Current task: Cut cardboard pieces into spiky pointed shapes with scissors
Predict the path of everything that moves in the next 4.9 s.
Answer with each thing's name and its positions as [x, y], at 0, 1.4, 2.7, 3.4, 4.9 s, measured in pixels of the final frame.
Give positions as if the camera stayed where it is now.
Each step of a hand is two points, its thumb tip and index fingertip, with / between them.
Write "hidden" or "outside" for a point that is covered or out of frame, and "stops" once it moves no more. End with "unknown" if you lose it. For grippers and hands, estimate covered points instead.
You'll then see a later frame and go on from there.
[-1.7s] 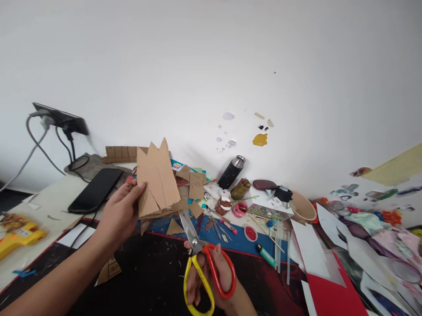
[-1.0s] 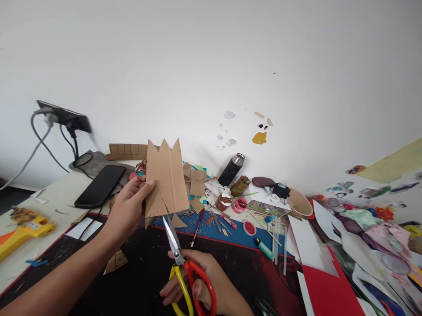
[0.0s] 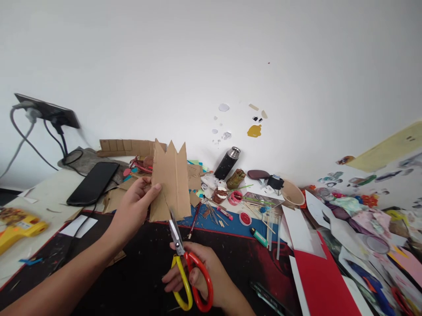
spiky brown cardboard piece: [170, 183] [177, 186] [177, 186] [179, 190] [186, 198]
left hand: [166, 182]/[159, 185] [173, 188]/[166, 190] [174, 188]/[165, 190] [177, 190]/[166, 192] [185, 200]/[172, 198]
right hand: [192, 279]/[167, 251] [177, 262]/[170, 249] [180, 279]/[165, 253] [186, 268]/[166, 256] [176, 255]/[170, 259]

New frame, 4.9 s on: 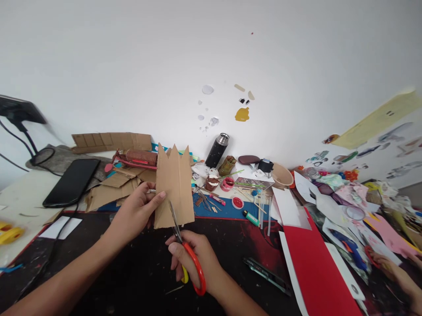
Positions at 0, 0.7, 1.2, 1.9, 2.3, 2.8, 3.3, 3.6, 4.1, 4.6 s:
spiky brown cardboard piece: [174, 189] [175, 189] [176, 189] [168, 194] [170, 195] [169, 194] [171, 197] stops
scissors with red and yellow handles: [183, 245] [184, 245] [185, 245] [180, 251] [183, 253] [180, 253] [182, 251] stops
left hand: [172, 191]/[160, 190] [173, 191]/[161, 192] [173, 191]/[162, 193] [161, 182]/[158, 188] [164, 184]/[159, 190] [165, 185]/[159, 188] stops
right hand: [167, 244]/[164, 248] [164, 243]/[169, 251] [166, 244]/[169, 251] [160, 252]/[164, 256] [172, 256]/[164, 252] [173, 271]/[161, 248] [168, 252]/[162, 250] [167, 253]/[162, 253] [166, 249]/[167, 260] [163, 248]/[171, 264]

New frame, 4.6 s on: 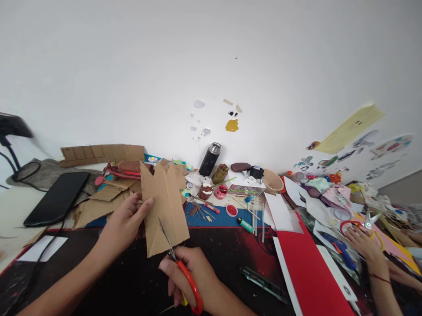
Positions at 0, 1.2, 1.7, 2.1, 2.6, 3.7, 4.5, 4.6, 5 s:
scissors with red and yellow handles: [176, 262] [176, 264] [176, 268] [173, 268] [170, 271] [169, 270] [172, 269] stops
left hand: [160, 198]/[157, 197] [164, 201]/[157, 200] [165, 200]/[158, 201] [165, 199]/[157, 202] [164, 199]/[158, 202] [156, 199]/[146, 201] [163, 202]/[156, 203] [164, 202]/[156, 204] [160, 205]/[155, 208]
right hand: [156, 261]/[165, 279] [156, 265]/[162, 276] [159, 269]/[166, 284] [160, 269]/[164, 284] [156, 271]/[161, 287] [154, 291]/[150, 273] [157, 274]/[150, 276] [157, 274]/[150, 276] [156, 273]/[154, 281]

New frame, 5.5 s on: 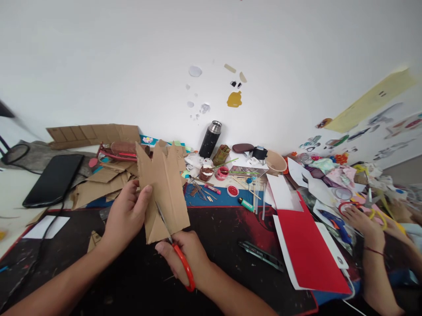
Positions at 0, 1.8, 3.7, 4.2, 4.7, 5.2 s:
spiky brown cardboard piece: [163, 193] [159, 192] [160, 191] [114, 165] [119, 159] [126, 165]
scissors with red and yellow handles: [173, 244] [167, 244] [166, 244] [159, 257] [164, 253] [165, 250]
left hand: [153, 184]/[151, 186] [152, 181]/[149, 185] [152, 181]/[147, 185] [110, 160]/[109, 168] [112, 157]/[108, 160] [120, 164]/[116, 164]
right hand: [155, 247]/[167, 259] [153, 244]/[161, 256] [149, 247]/[148, 256] [147, 260]/[142, 263] [139, 267]/[146, 266] [146, 279]/[145, 253]

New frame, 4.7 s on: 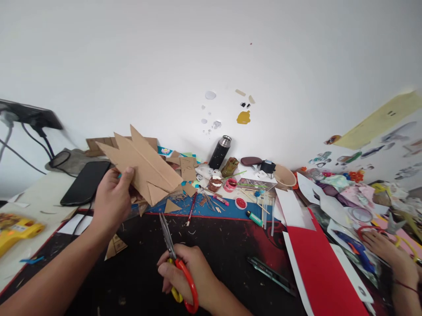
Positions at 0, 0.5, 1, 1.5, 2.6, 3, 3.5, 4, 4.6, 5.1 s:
spiky brown cardboard piece: [143, 167] [148, 173] [153, 176] [158, 179] [170, 187] stops
scissors with red and yellow handles: [175, 259] [177, 255] [176, 253] [178, 250] [183, 247] [185, 246] [186, 245] [185, 246] [182, 244] [182, 244]
right hand: [153, 268]/[158, 270] [161, 279]/[157, 257] [159, 277]/[157, 255] [163, 269]/[159, 252] [158, 268]/[164, 246] [164, 250]/[166, 247] [167, 244]/[173, 255] [168, 241]/[172, 255] [161, 258]/[164, 248] [165, 265]/[161, 240]

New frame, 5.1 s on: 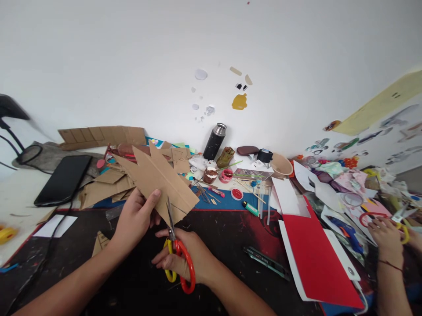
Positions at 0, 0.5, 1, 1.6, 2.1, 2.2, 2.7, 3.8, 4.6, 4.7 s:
spiky brown cardboard piece: [160, 183] [163, 186] [164, 187] [164, 187] [108, 155] [111, 157] [146, 174] [165, 181] [169, 187] [169, 188]
scissors with red and yellow handles: [174, 241] [176, 243] [176, 241] [176, 240] [174, 244] [174, 245] [166, 250] stops
left hand: [164, 189]/[154, 196] [168, 193]/[158, 198] [168, 192]/[158, 199] [169, 193]/[160, 198] [120, 162]/[104, 165] [125, 164]/[111, 166] [148, 176]/[141, 182] [166, 188]/[161, 191] [174, 194]/[168, 198] [175, 194]/[168, 200]
right hand: [155, 266]/[153, 237] [151, 253]/[155, 242] [151, 244]/[161, 250] [152, 243]/[160, 248] [154, 259]/[159, 247] [155, 262]/[164, 243] [166, 264]/[169, 245] [178, 206]/[177, 219] [176, 209]/[177, 222] [176, 209]/[177, 220]

